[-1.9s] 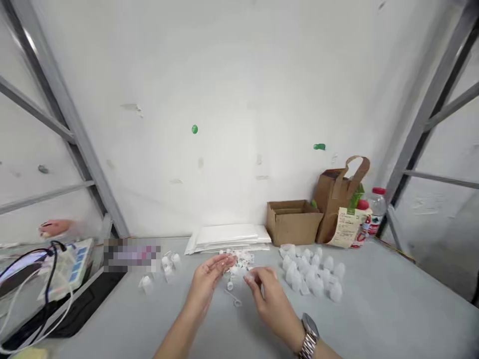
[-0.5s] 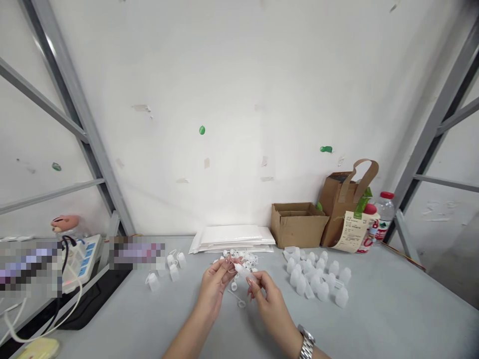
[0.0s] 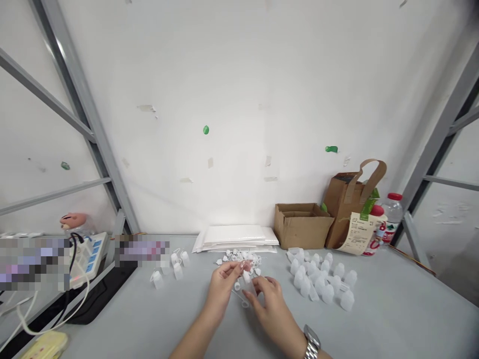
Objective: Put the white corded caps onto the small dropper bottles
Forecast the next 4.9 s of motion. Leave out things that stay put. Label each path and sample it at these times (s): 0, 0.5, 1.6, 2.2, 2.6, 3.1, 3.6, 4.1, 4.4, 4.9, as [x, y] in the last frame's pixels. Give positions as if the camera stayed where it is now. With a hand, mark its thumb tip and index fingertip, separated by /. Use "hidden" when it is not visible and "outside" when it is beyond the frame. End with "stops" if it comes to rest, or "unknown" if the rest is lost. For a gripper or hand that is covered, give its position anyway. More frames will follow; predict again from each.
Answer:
small dropper bottle with white corded cap: [248, 280] [208, 261] [193, 263] stops
small translucent dropper bottle: [305, 287] [305, 287] [312, 288] [283, 302] [265, 284] [248, 283] [253, 278] stops
white cord with end rings: [240, 295] hidden [236, 287] [236, 284] [243, 276] [240, 273] [244, 268] [246, 264] [246, 270] [248, 270]
left hand: [243, 262]/[247, 265] [243, 299]/[250, 286] [246, 299]/[243, 289] [245, 286]/[242, 290] [248, 275]/[246, 276] [243, 267]/[241, 268] [244, 268]/[242, 264] [244, 269]/[250, 264] [247, 273]/[254, 266] [245, 274]/[254, 269]
right hand: [247, 291]/[249, 294] [207, 265]/[214, 270] [307, 276]/[311, 277] [282, 294]/[281, 296] [263, 291]/[257, 280] [245, 290]/[248, 293] [248, 285]/[250, 285] [246, 282]/[245, 285] [248, 284]/[249, 285] [247, 282]/[246, 289]

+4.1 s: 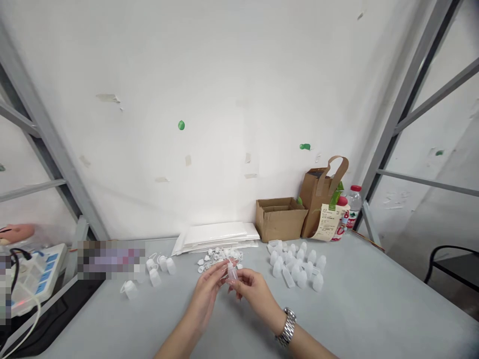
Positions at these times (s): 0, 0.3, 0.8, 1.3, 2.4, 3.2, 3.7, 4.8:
small translucent dropper bottle: [233, 273] [234, 276] [233, 276] [229, 283] [230, 278] [230, 279] [243, 260] [230, 279]
white cord with end rings: [228, 261] [228, 267] [230, 267] [226, 271] [226, 268] [227, 268] hidden hidden
small white cap: hidden hidden hidden hidden hidden hidden [212, 274] [226, 267]
left hand: [226, 267]/[232, 261] [228, 270]/[235, 262] [226, 271]/[235, 265] [226, 272]/[232, 260] [232, 271]/[236, 263] [224, 270]/[235, 262] [222, 281]/[215, 277] [225, 265]/[226, 263]
right hand: [227, 279]/[227, 282] [229, 280]/[231, 281] [228, 279]/[227, 286] [227, 287]/[226, 298] [228, 286]/[229, 282] [224, 286]/[228, 288] [240, 264]/[240, 268] [225, 285]/[226, 288]

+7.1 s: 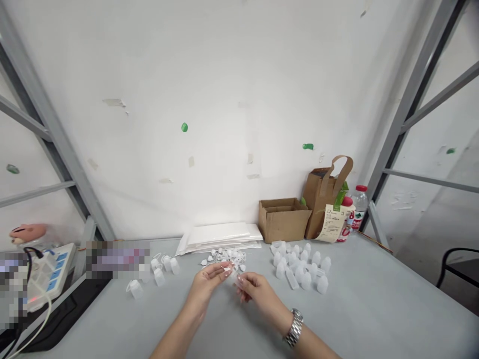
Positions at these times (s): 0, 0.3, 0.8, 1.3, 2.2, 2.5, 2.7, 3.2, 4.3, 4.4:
small translucent dropper bottle: [238, 282] [237, 282] [237, 280] [237, 278] [237, 274] [241, 271] [242, 269] [236, 275] [232, 280] [232, 280]
left hand: [232, 270]/[230, 263] [231, 271]/[231, 266] [230, 269]/[231, 264] [228, 267]/[228, 263] [238, 277]/[234, 279] [230, 270]/[229, 277] [227, 265]/[226, 268] [217, 264]/[218, 259] stops
right hand: [236, 275]/[238, 289] [241, 269]/[235, 292] [241, 270]/[236, 292] [241, 265]/[237, 292] [241, 268]/[240, 277] [241, 272]/[241, 276] [244, 271]/[242, 272] [237, 278]/[238, 283] [235, 282]/[239, 299] [235, 282]/[239, 298]

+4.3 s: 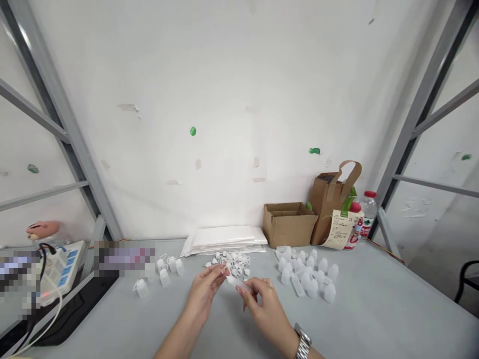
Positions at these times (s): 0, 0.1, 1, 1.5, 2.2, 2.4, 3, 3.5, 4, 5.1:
small white cap: [231, 280] [231, 280] [234, 274] [238, 272] [233, 276] [231, 278] [231, 278] [229, 281] [230, 280] [234, 280]
left hand: [221, 267]/[224, 264] [221, 267]/[223, 264] [236, 272]/[237, 271] [237, 270]/[242, 275] [219, 260]/[222, 257] [220, 262]/[225, 260] [225, 266]/[226, 261] [225, 268]/[225, 263] [225, 269]/[227, 264] [233, 267]/[235, 273]
right hand: [240, 286]/[244, 304] [240, 286]/[243, 303] [239, 285]/[241, 288] [241, 282]/[241, 291] [238, 286]/[242, 293] [237, 292]/[241, 296] [237, 292]/[240, 300] [236, 294]/[239, 304] [236, 292]/[240, 304] [238, 292]/[241, 300]

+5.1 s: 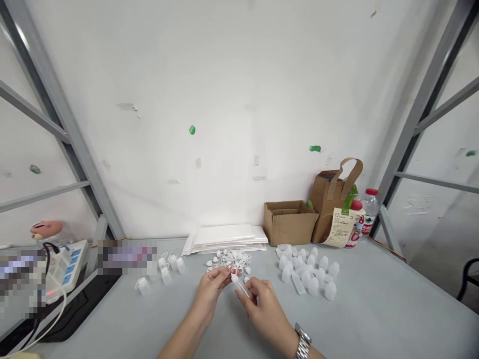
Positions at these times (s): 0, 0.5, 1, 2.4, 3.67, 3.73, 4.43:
small translucent dropper bottle: [241, 286] [230, 256] [157, 297] [150, 298] stops
white cord with end rings: [233, 273] hidden hidden [151, 288] stops
small white cap: [234, 278] [226, 248] [154, 293] [148, 293] stops
small translucent dropper bottle: [299, 284] [299, 284] [299, 284] [304, 291] [296, 290] [295, 289] [240, 271]
white cord with end rings: hidden hidden hidden hidden [220, 271] [221, 271] [233, 265]
left hand: [233, 266]/[235, 272] [215, 260]/[214, 255] [170, 300]/[163, 299] [222, 283]/[224, 275] [231, 283]/[229, 276] [230, 282]/[228, 275] [236, 263]/[236, 266]
right hand: [238, 290]/[241, 298] [229, 256]/[230, 258] [158, 305]/[158, 306] [303, 295]/[303, 301] [298, 295]/[300, 297] [297, 295]/[298, 297] [240, 272]/[241, 276]

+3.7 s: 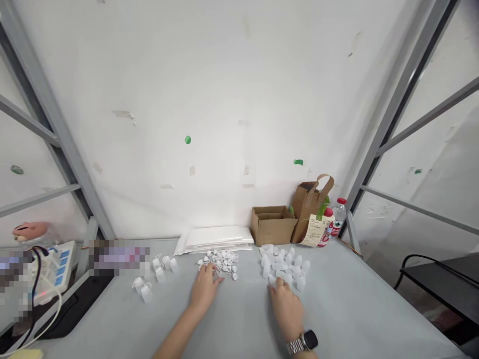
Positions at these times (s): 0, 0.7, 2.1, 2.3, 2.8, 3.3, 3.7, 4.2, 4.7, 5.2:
small translucent dropper bottle: [273, 282] [228, 268] [233, 273] [233, 274] [234, 273] [232, 271] [232, 274] [232, 271] stops
white cord with end rings: [211, 268] [222, 263] [227, 268] stops
left hand: [219, 278]/[217, 271] [225, 261]/[224, 264] [229, 266]/[232, 264] [229, 269]/[233, 263] [229, 267]/[233, 264] [226, 269]/[231, 264] [226, 271]/[231, 265] [225, 270]/[231, 263] [226, 271]/[227, 264] [225, 271]/[225, 266]
right hand: [274, 286]/[276, 288] [228, 270]/[229, 272] [231, 278]/[231, 277] [231, 278]/[231, 279] [233, 274]/[233, 279] [235, 277]/[230, 278] [233, 277]/[229, 278] [228, 274]/[232, 279] [228, 274]/[230, 281] [226, 276]/[228, 282]

